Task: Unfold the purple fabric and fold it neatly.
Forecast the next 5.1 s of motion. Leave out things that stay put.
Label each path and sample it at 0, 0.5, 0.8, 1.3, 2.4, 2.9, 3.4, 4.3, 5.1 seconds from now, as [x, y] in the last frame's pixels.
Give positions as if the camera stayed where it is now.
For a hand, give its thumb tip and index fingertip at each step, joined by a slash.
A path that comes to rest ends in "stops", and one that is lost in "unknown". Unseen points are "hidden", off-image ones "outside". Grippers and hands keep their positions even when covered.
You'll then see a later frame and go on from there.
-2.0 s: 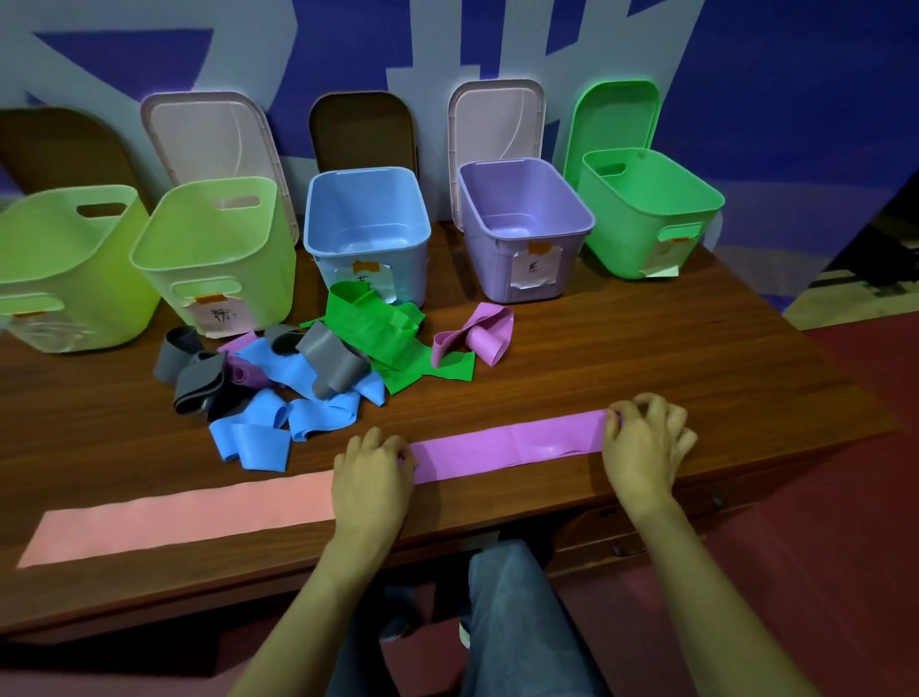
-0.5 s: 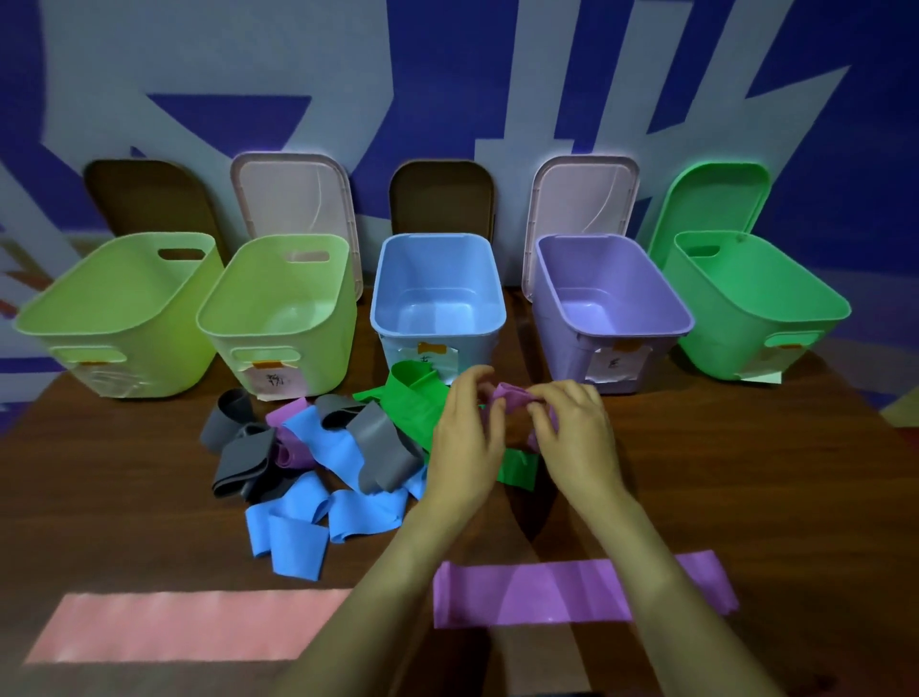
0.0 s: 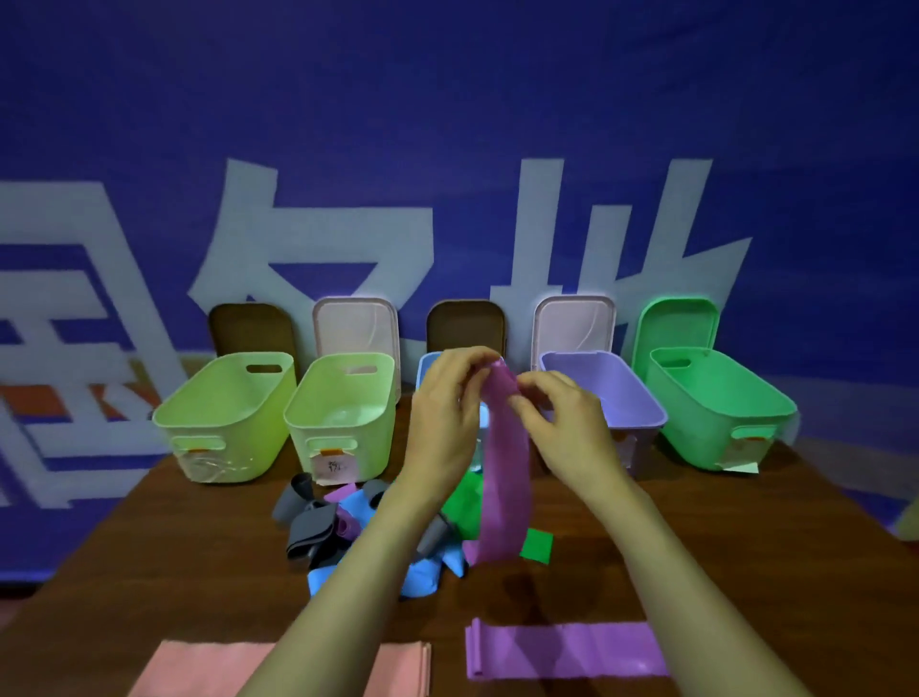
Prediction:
purple elastic band: [504, 467] [483, 442] [494, 453] [481, 467] [527, 515] [500, 497] [479, 473] [486, 522] [524, 503]
left hand: [482, 365]/[493, 358] [479, 305]/[470, 282] [490, 333]/[485, 308] [505, 381]/[505, 367] [482, 439]/[517, 442] [483, 463]/[465, 451] [464, 430]/[456, 431] [386, 452]/[394, 445] [518, 515]/[510, 485]
right hand: [511, 397]/[507, 390] [497, 304]/[489, 303] [507, 295]/[501, 305] [502, 329]/[497, 328] [519, 357]/[514, 359] [529, 361]/[524, 359] [550, 409]/[527, 412] [574, 425]/[571, 443] [539, 409]/[518, 419]

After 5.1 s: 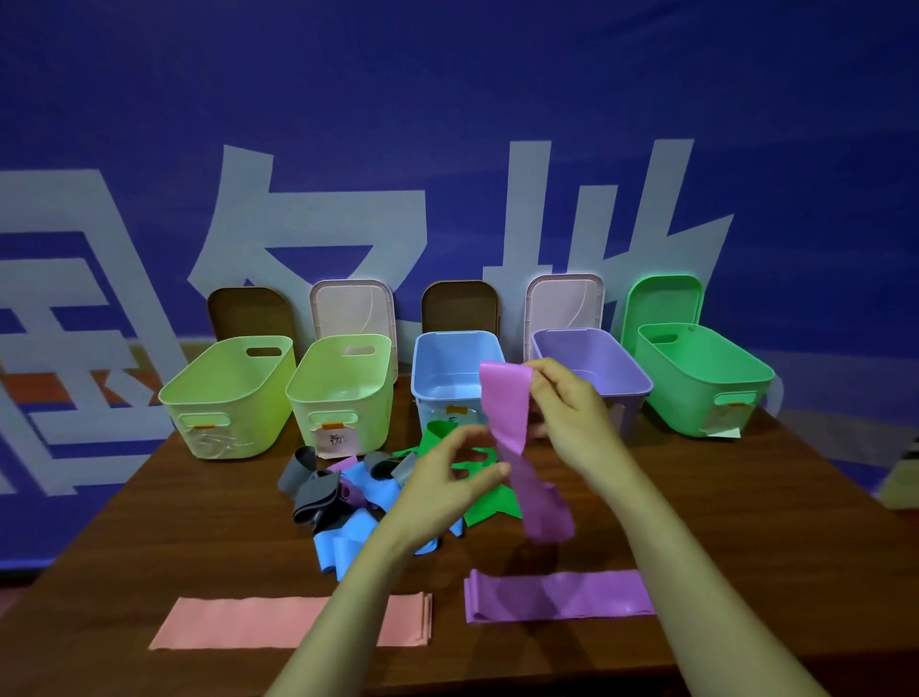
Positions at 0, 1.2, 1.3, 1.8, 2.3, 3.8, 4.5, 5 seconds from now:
purple elastic band: [515, 453] [494, 459] [504, 467] [524, 453] [560, 461] [580, 574] [579, 586] [575, 591]
left hand: [511, 465]/[503, 440] [494, 380]/[483, 359] [496, 381]/[491, 377] [527, 508]/[522, 484] [500, 509]/[491, 503] [495, 573]/[475, 558] [494, 580]/[479, 561] [481, 617]/[483, 569]
right hand: [528, 368]/[508, 377] [530, 364]/[508, 371] [539, 349]/[506, 350] [565, 327]/[560, 314] [646, 354]/[637, 349] [699, 541]/[697, 546] [703, 567]/[697, 559] [699, 576]/[692, 566]

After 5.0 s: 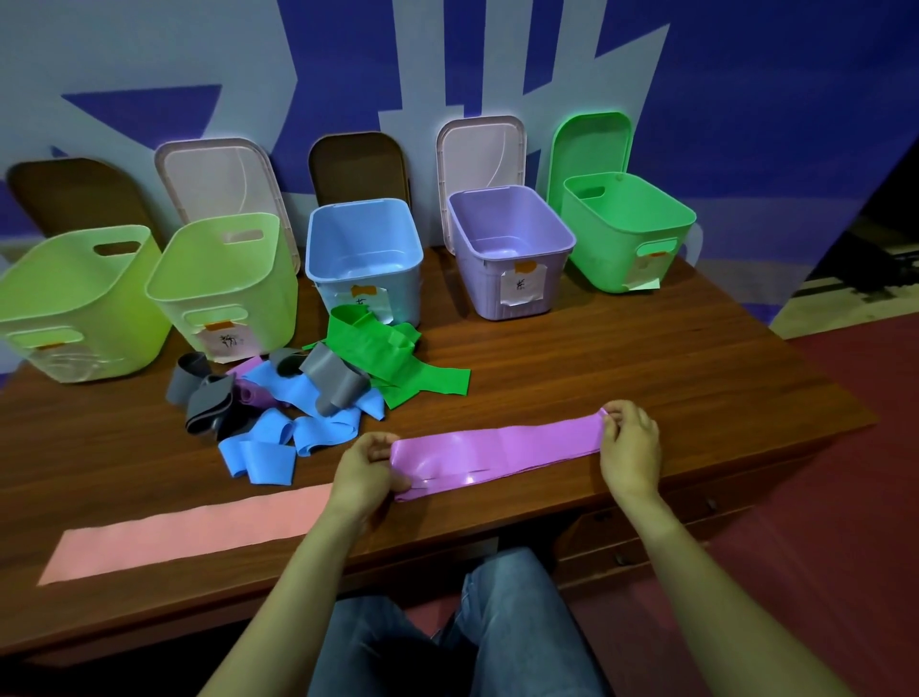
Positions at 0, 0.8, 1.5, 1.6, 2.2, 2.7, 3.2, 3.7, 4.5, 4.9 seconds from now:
purple elastic band: [251, 385] [251, 385] [251, 385] [251, 385] [245, 383] [246, 360] [301, 283] [313, 246] [343, 291] [303, 310]
left hand: [405, 490]/[404, 447] [430, 476]/[431, 463] [296, 448]/[297, 429] [268, 432]/[263, 414] [227, 430]/[225, 416] [227, 422]/[232, 420] [297, 297]/[289, 267] [333, 231]/[316, 229] [330, 237]/[306, 212] [288, 231]/[276, 203]
right hand: [613, 419]/[606, 412] [568, 443]/[568, 431] [347, 443]/[340, 423] [322, 429]/[314, 409] [252, 404]/[250, 386] [267, 342]/[264, 342] [323, 265]/[314, 247] [345, 193]/[349, 218] [372, 184]/[338, 140] [339, 214]/[335, 177]

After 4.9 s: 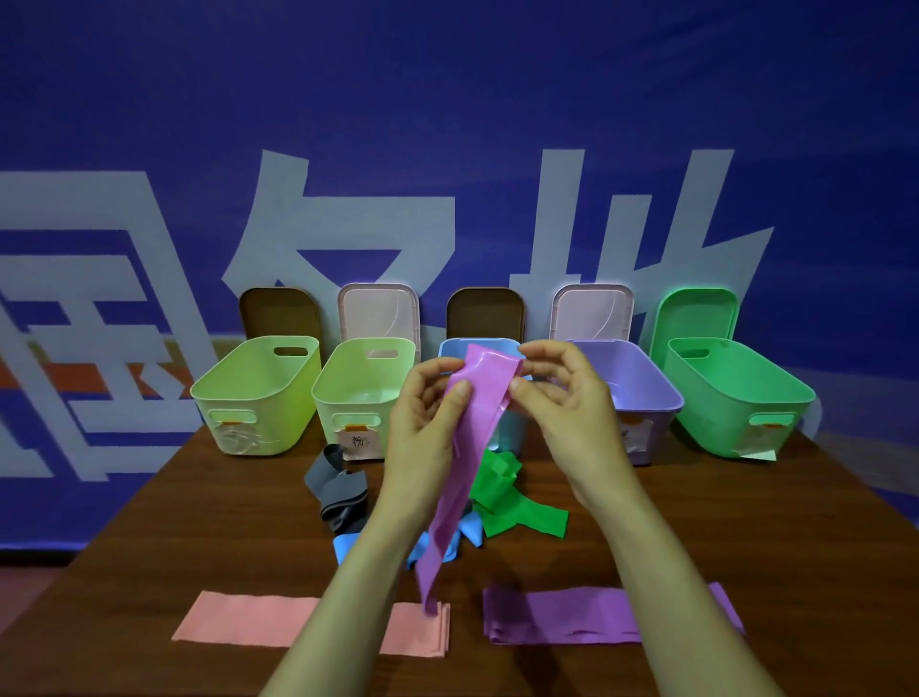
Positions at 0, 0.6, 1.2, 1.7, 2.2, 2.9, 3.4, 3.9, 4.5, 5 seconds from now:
purple elastic band: [468, 446] [489, 497] [487, 466] [493, 460] [492, 458] [476, 509] [476, 504] [465, 496] [471, 462] [451, 454]
left hand: [470, 384]/[468, 366] [480, 408]/[468, 378] [473, 398]/[478, 399] [457, 404]/[458, 405] [448, 406]/[446, 399] [461, 426]/[452, 403] [428, 406]/[432, 401] [421, 416]/[428, 411] [398, 420]/[407, 419] [464, 384]/[468, 346]
right hand: [510, 377]/[516, 354] [499, 384]/[482, 376] [479, 407]/[480, 410] [522, 403]/[513, 415] [524, 410]/[522, 413] [524, 410]/[518, 414] [477, 483]/[491, 461] [554, 475]/[553, 458] [528, 496]/[537, 462] [496, 406]/[497, 364]

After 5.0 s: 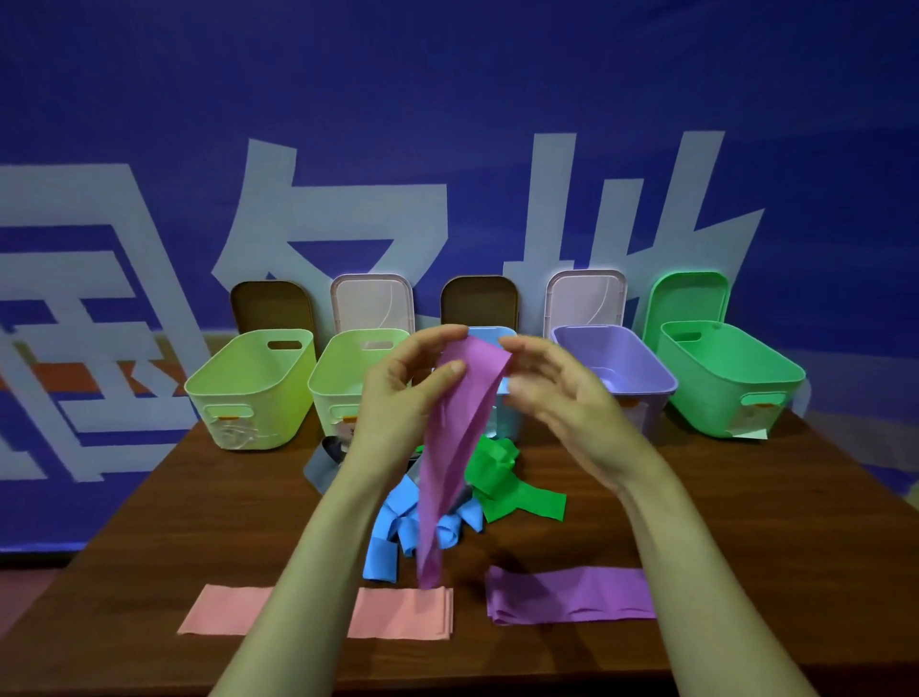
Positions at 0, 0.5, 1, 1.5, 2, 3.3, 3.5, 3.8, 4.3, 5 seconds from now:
purple elastic band: [454, 438] [472, 442] [450, 450] [471, 424] [487, 419] [616, 567] [614, 566] [620, 556] [615, 598] [608, 597]
left hand: [464, 369]/[467, 330] [459, 376]/[447, 319] [479, 385]/[474, 344] [480, 425]/[486, 399] [446, 484]/[441, 484] [499, 536]/[498, 537] [518, 536]/[492, 545] [521, 512]/[518, 527] [500, 565]/[491, 580] [505, 577]/[487, 571]
right hand: [497, 389]/[496, 349] [469, 334]/[455, 313] [471, 338]/[456, 323] [473, 308]/[452, 305] [552, 314]/[537, 314] [715, 546]/[699, 530] [695, 548]/[683, 533] [717, 535]/[708, 517] [724, 583]/[715, 563] [716, 594]/[715, 576]

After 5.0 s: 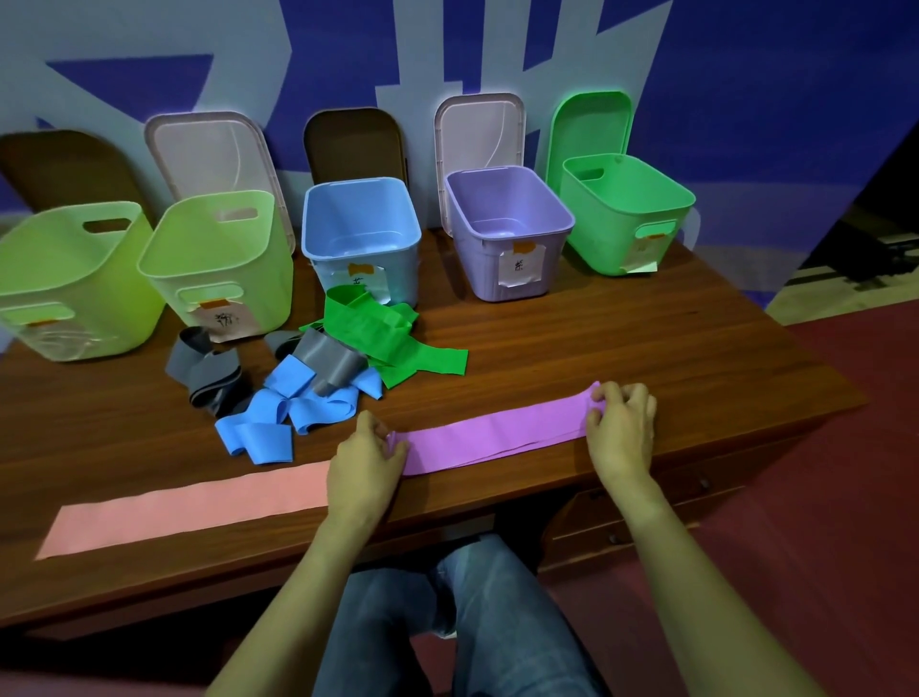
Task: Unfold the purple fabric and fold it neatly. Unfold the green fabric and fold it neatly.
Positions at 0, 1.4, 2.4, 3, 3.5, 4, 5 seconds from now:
green elastic band: [424, 358] [412, 355] [369, 218] [331, 243] [357, 244] [320, 137] [312, 302]
left hand: [404, 436]/[385, 433] [353, 357]/[355, 352] [345, 201]/[353, 196] [307, 43]/outside [323, 111]/[328, 75] [321, 132]/[341, 105] [290, 165]/[308, 168]
right hand: [600, 413]/[599, 398] [430, 351]/[428, 329] [382, 182]/[373, 169] [367, 2]/outside [346, 90]/[318, 78] [327, 69]/[330, 113] [313, 162]/[311, 184]

